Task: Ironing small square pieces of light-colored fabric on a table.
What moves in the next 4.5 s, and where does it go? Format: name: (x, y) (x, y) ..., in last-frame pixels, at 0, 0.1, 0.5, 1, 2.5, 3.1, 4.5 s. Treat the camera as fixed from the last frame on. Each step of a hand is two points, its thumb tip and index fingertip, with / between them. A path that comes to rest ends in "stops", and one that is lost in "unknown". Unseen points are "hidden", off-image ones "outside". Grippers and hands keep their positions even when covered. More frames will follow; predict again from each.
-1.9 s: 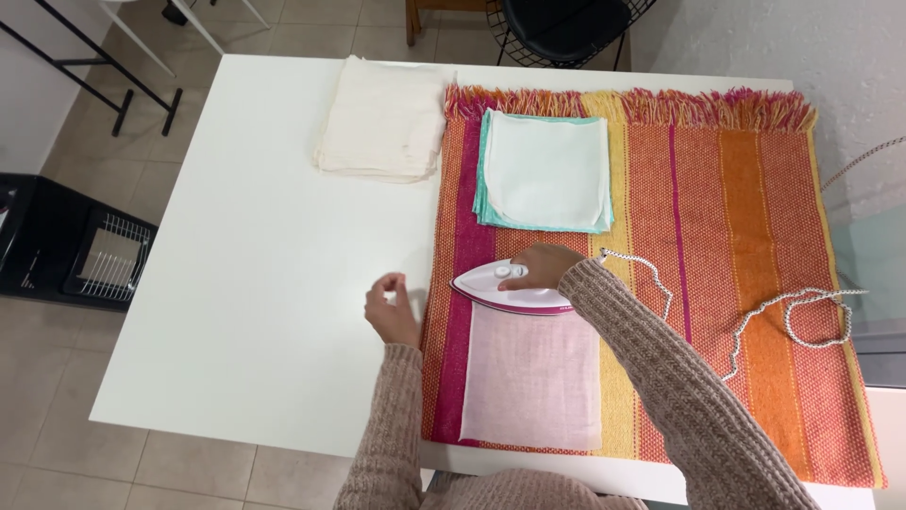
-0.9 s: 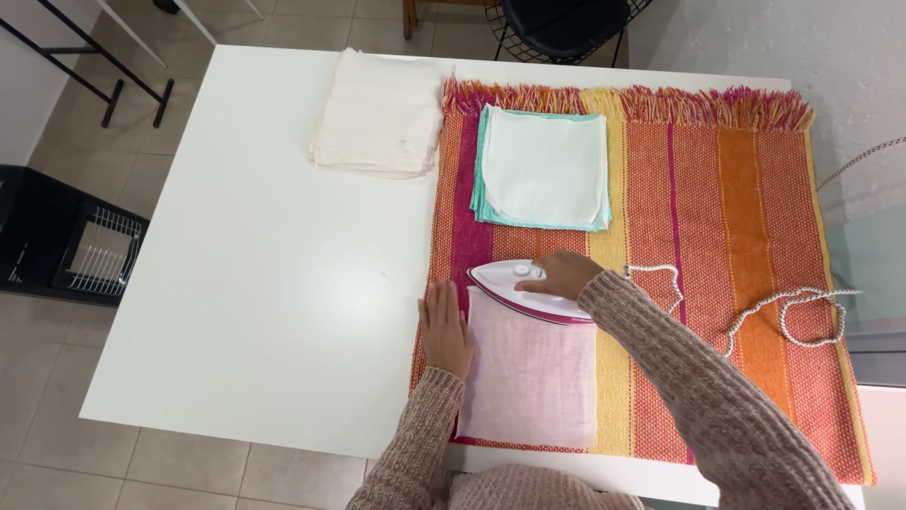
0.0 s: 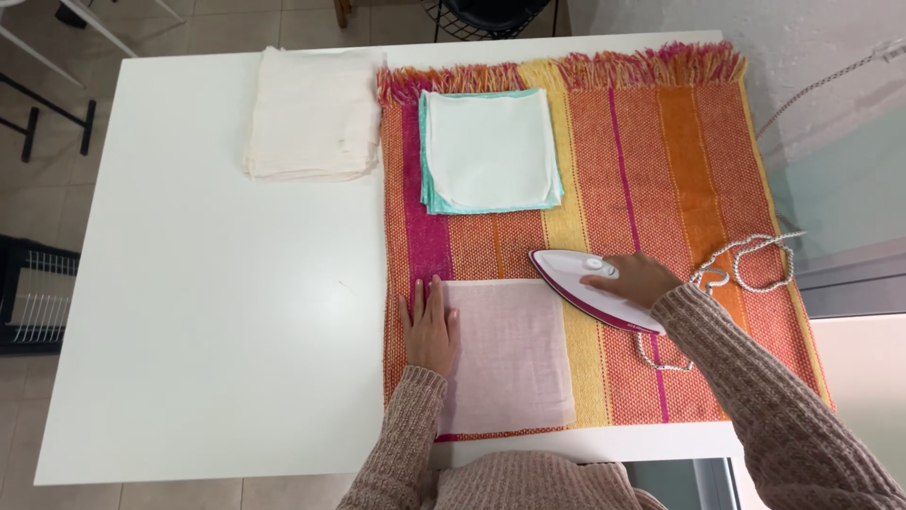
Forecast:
white and magenta iron: (602, 290) (610, 288) (640, 290) stops
sheer white fabric square: (505, 354) (505, 354) (505, 354) (502, 364) (452, 292) (491, 349) (491, 351)
left hand: (453, 311)/(437, 280) (452, 306)/(437, 277) (515, 298)/(512, 271) (549, 309)/(545, 299) (425, 356)/(418, 344) (449, 415)/(433, 417) (425, 287)/(430, 285)
right hand: (584, 281)/(602, 270) (593, 281)/(611, 276) (611, 294)/(630, 282) (554, 368)/(577, 331) (523, 316)/(521, 309) (557, 408)/(564, 384) (548, 276)/(541, 273)

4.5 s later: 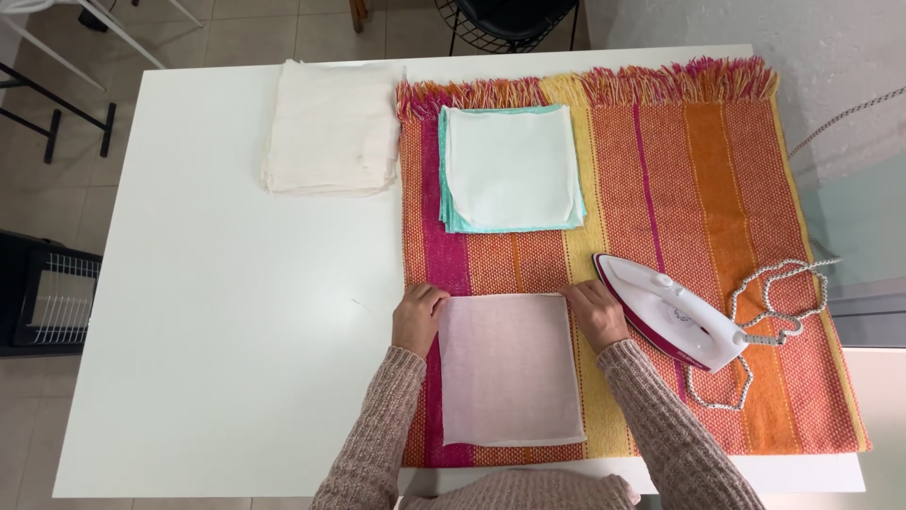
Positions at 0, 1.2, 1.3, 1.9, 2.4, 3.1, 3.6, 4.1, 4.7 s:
white and magenta iron: (671, 312) (656, 300) (657, 300) (623, 296) (605, 285) (584, 284) (575, 288) (552, 285) (523, 284)
left hand: (442, 301)/(447, 298) (553, 327)/(551, 289) (553, 328)/(551, 289) (515, 296)/(518, 280) (513, 291)/(513, 290) (488, 295)/(491, 293) (466, 295)/(466, 294) (444, 298)/(456, 295) (437, 301)/(446, 297)
right hand: (569, 291)/(561, 287) (643, 287)/(670, 289) (640, 287)/(664, 294) (615, 304)/(630, 284) (593, 297)/(609, 277) (570, 294)/(589, 273) (561, 294)/(581, 274) (537, 292)/(560, 275) (509, 296)/(528, 275)

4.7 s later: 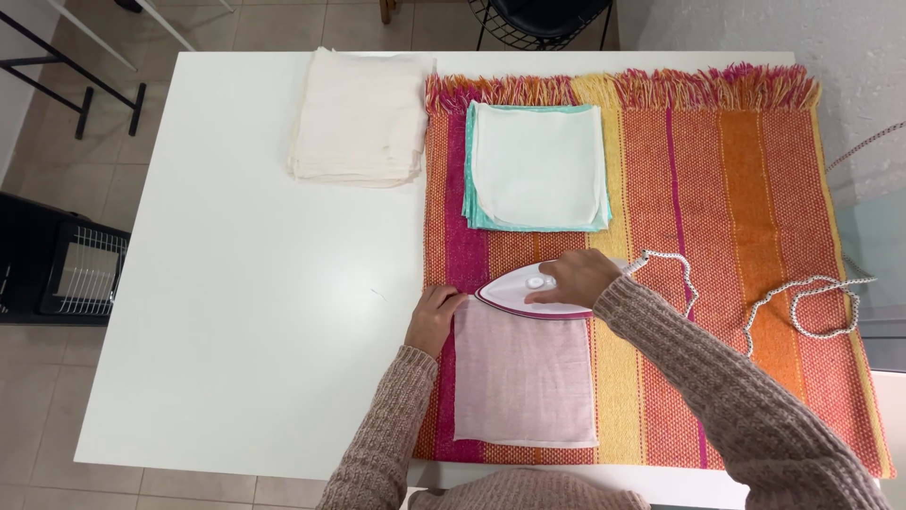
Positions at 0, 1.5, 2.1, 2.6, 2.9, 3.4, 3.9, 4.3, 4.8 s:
white and magenta iron: (546, 289) (623, 302) (619, 304) (533, 298) (509, 296) (592, 299) (696, 311) (727, 308) (727, 308)
sheer white fabric square: (524, 370) (524, 370) (524, 370) (524, 370) (524, 370) (524, 370) (524, 370) (521, 371) (531, 346)
left hand: (456, 301)/(465, 297) (474, 320)/(466, 290) (472, 321)/(465, 291) (442, 318)/(429, 284) (434, 323)/(418, 284) (445, 331)/(453, 285) (550, 294)/(553, 283) (577, 308)/(571, 299) (568, 277)/(566, 264)
right hand: (530, 300)/(550, 279) (599, 300)/(621, 277) (596, 303)/(615, 280) (514, 305)/(536, 282) (489, 303)/(513, 281) (568, 297)/(590, 276) (674, 297)/(695, 283) (624, 362)/(640, 341) (587, 392)/(590, 386)

